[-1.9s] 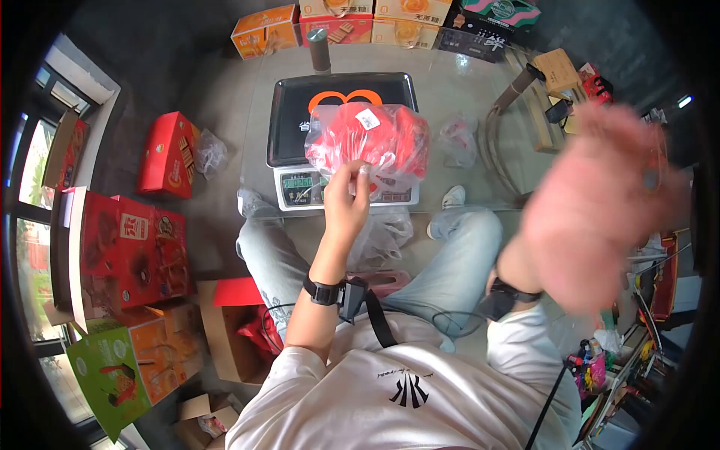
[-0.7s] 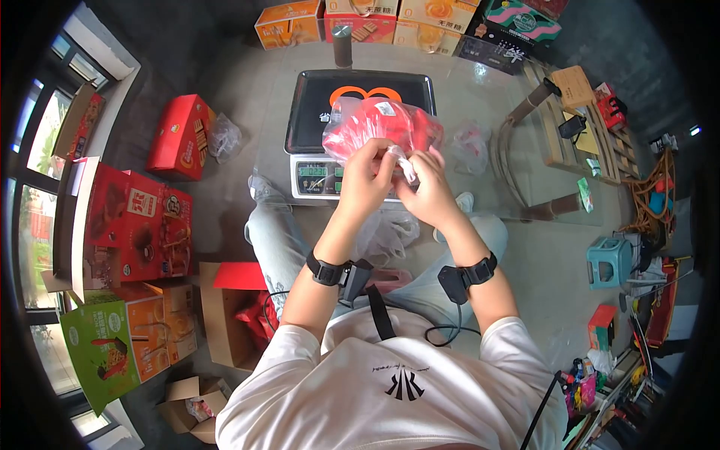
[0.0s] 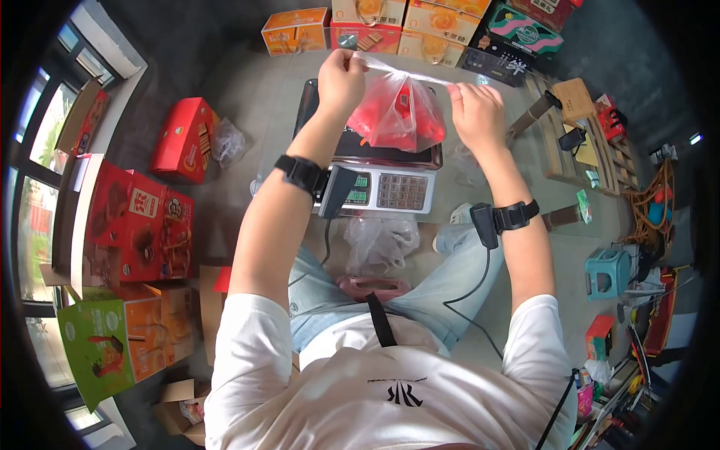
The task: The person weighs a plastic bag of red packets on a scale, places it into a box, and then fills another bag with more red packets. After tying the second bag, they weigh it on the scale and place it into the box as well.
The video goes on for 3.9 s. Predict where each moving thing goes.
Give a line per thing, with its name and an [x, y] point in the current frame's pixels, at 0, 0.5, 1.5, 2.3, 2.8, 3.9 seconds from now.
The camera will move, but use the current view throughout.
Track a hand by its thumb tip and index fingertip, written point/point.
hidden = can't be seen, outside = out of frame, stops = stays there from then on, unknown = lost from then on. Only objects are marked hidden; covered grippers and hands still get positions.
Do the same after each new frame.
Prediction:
clear plastic bag: [397, 109] [389, 125] [391, 109] [390, 107] stops
bunch of red snack packets: [397, 117] [389, 127] [391, 110] [390, 108] stops
left hand: [359, 55]/[359, 62] [342, 124]/[344, 127] [348, 107]/[334, 102] [337, 99]/[336, 101] [340, 102]/[346, 102] [248, 202]/[252, 204]
right hand: [450, 89]/[455, 93] [445, 136]/[430, 149] [352, 205]/[354, 225] [448, 111]/[443, 113] [436, 119]/[437, 113] [468, 163]/[474, 157]

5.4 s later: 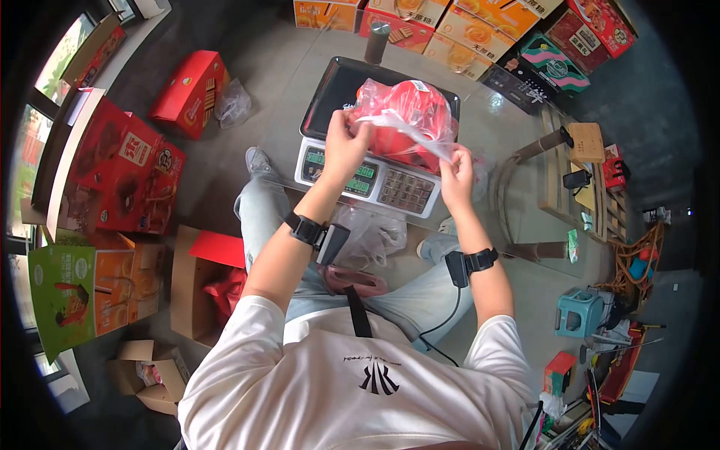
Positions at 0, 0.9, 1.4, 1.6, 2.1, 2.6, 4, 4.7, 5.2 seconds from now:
clear plastic bag: [405, 121] [388, 107] [204, 277] [211, 311] [222, 308] [219, 306] [396, 211] [451, 131] [416, 110]
bunch of red snack packets: [407, 121] [377, 109] [211, 290] [216, 316] [215, 310] [223, 292] stops
left hand: [368, 121]/[356, 121] [324, 97]/[335, 95] [149, 289]/[163, 284] [194, 329]/[204, 314] [216, 324]/[229, 312] [201, 327]/[202, 330] [360, 216]/[362, 200] [468, 172]/[464, 155] [363, 132]/[359, 117]
right hand: [441, 156]/[449, 162] [426, 135]/[422, 125] [211, 272]/[216, 282] [183, 316]/[186, 321] [197, 301]/[202, 302] [220, 277]/[230, 269] [428, 259]/[415, 246] [444, 187]/[448, 147] [457, 187]/[473, 175]

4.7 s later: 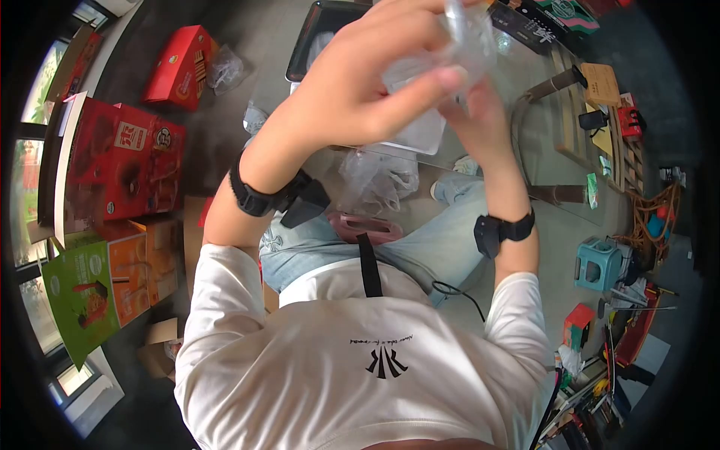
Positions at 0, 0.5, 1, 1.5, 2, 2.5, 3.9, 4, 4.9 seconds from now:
clear plastic bag: [444, 51] [407, 39] [398, 50] [385, 51] [388, 49] [410, 48] [402, 43] [402, 42] [396, 47]
left hand: [455, 68]/[449, 52] [346, 63]/[340, 49] [329, 78]/[317, 77] [320, 74]/[309, 73] [332, 72]/[322, 68] [379, 87]/[377, 80] [336, 75]/[334, 76] [333, 74]/[332, 75] [324, 76]/[323, 76]
right hand: [439, 104]/[440, 62] [463, 118]/[481, 106] [426, 128]/[446, 115] [422, 122]/[443, 114] [422, 118]/[443, 113] [419, 129]/[443, 119] [392, 140]/[442, 113] [395, 140]/[444, 114] [412, 119]/[456, 112]

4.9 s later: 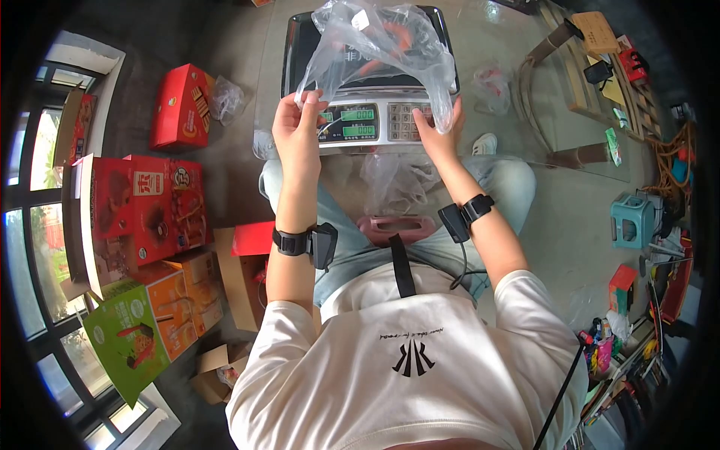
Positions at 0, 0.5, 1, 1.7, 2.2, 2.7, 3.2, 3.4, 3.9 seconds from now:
clear plastic bag: [377, 47] [379, 51] [382, 48] [372, 40] [367, 54] [374, 49] outside [481, 46] [487, 201]
red cardboard cake box: [243, 270] [243, 270] [243, 270] [243, 270] [243, 270] [262, 276] stops
left hand: [312, 95]/[312, 94] [315, 96]/[313, 95] [315, 95]/[315, 96] [331, 115]/[325, 116] [239, 228]/[236, 226] [315, 292]/[306, 287] [305, 288]/[302, 288] [303, 283]/[305, 289] [314, 299]/[307, 289]
right hand: [416, 113]/[459, 96] [416, 116]/[452, 94] [445, 107]/[447, 110] [458, 87]/[459, 85] [444, 97]/[448, 90] [443, 101]/[469, 80] [438, 24]/[453, 36] [480, 93]/[499, 105] [481, 194]/[484, 170]

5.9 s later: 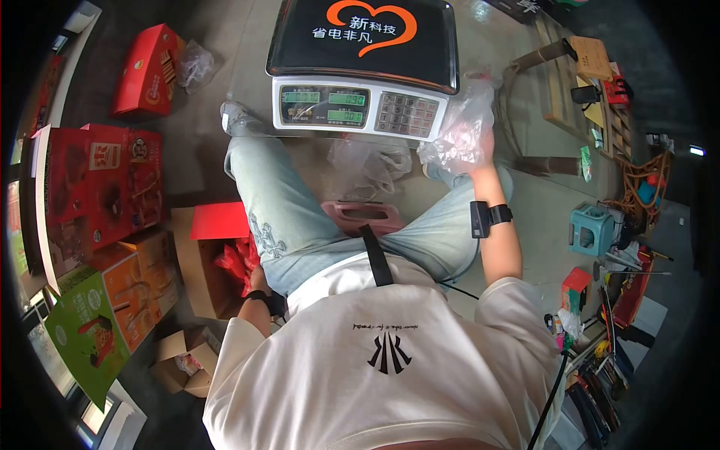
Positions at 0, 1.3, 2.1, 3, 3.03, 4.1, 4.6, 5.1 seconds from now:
clear plastic bag: [464, 129] [444, 133] [443, 124] stops
red cardboard cake box: [216, 256] [217, 257] [214, 260] [147, 308] [150, 307] [638, 178] [623, 148] [617, 114]
left hand: [262, 262]/[270, 261] [264, 261]/[274, 258] [246, 275]/[241, 275] [127, 332]/[112, 321] [122, 332]/[106, 319] [633, 103]/[610, 96] [599, 85]/[578, 93] [558, 56]/[554, 74]
right hand: [478, 125]/[456, 117] [431, 144]/[449, 122] [450, 170]/[468, 151] [307, 248]/[295, 215] [302, 249]/[293, 215] [605, 224]/[600, 228] [600, 205]/[595, 208] [615, 185]/[612, 192]

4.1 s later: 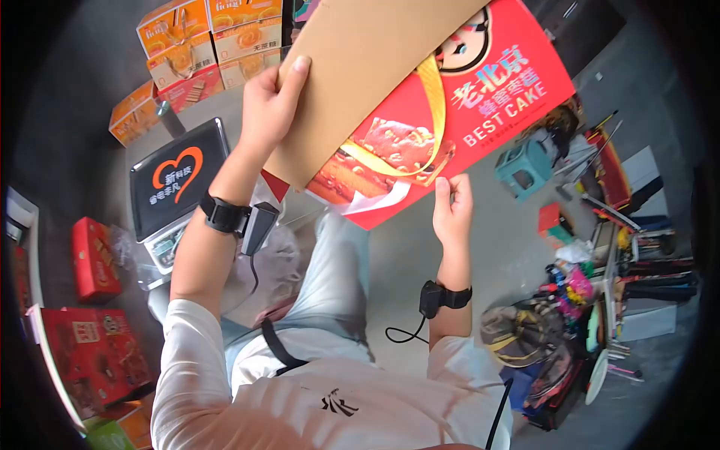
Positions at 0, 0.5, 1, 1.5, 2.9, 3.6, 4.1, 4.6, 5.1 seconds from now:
red cardboard cake box: [422, 101] [396, 92] [360, 72] [297, 59] [271, 56] [261, 13] [264, 21] [72, 145] hidden
left hand: [306, 61]/[305, 78] [298, 81]/[298, 106] [261, 97]/[278, 111] [222, 115]/[247, 106] [200, 108]/[228, 85] [147, 83]/[193, 57] [123, 102]/[162, 59] unknown
right hand: [438, 179]/[440, 186] [429, 164]/[429, 170] [425, 133]/[430, 141] [378, 93]/[395, 102] [334, 4]/[374, 11] outside [318, 211]/[336, 184] [306, 212]/[322, 177] [286, 214]/[294, 178]

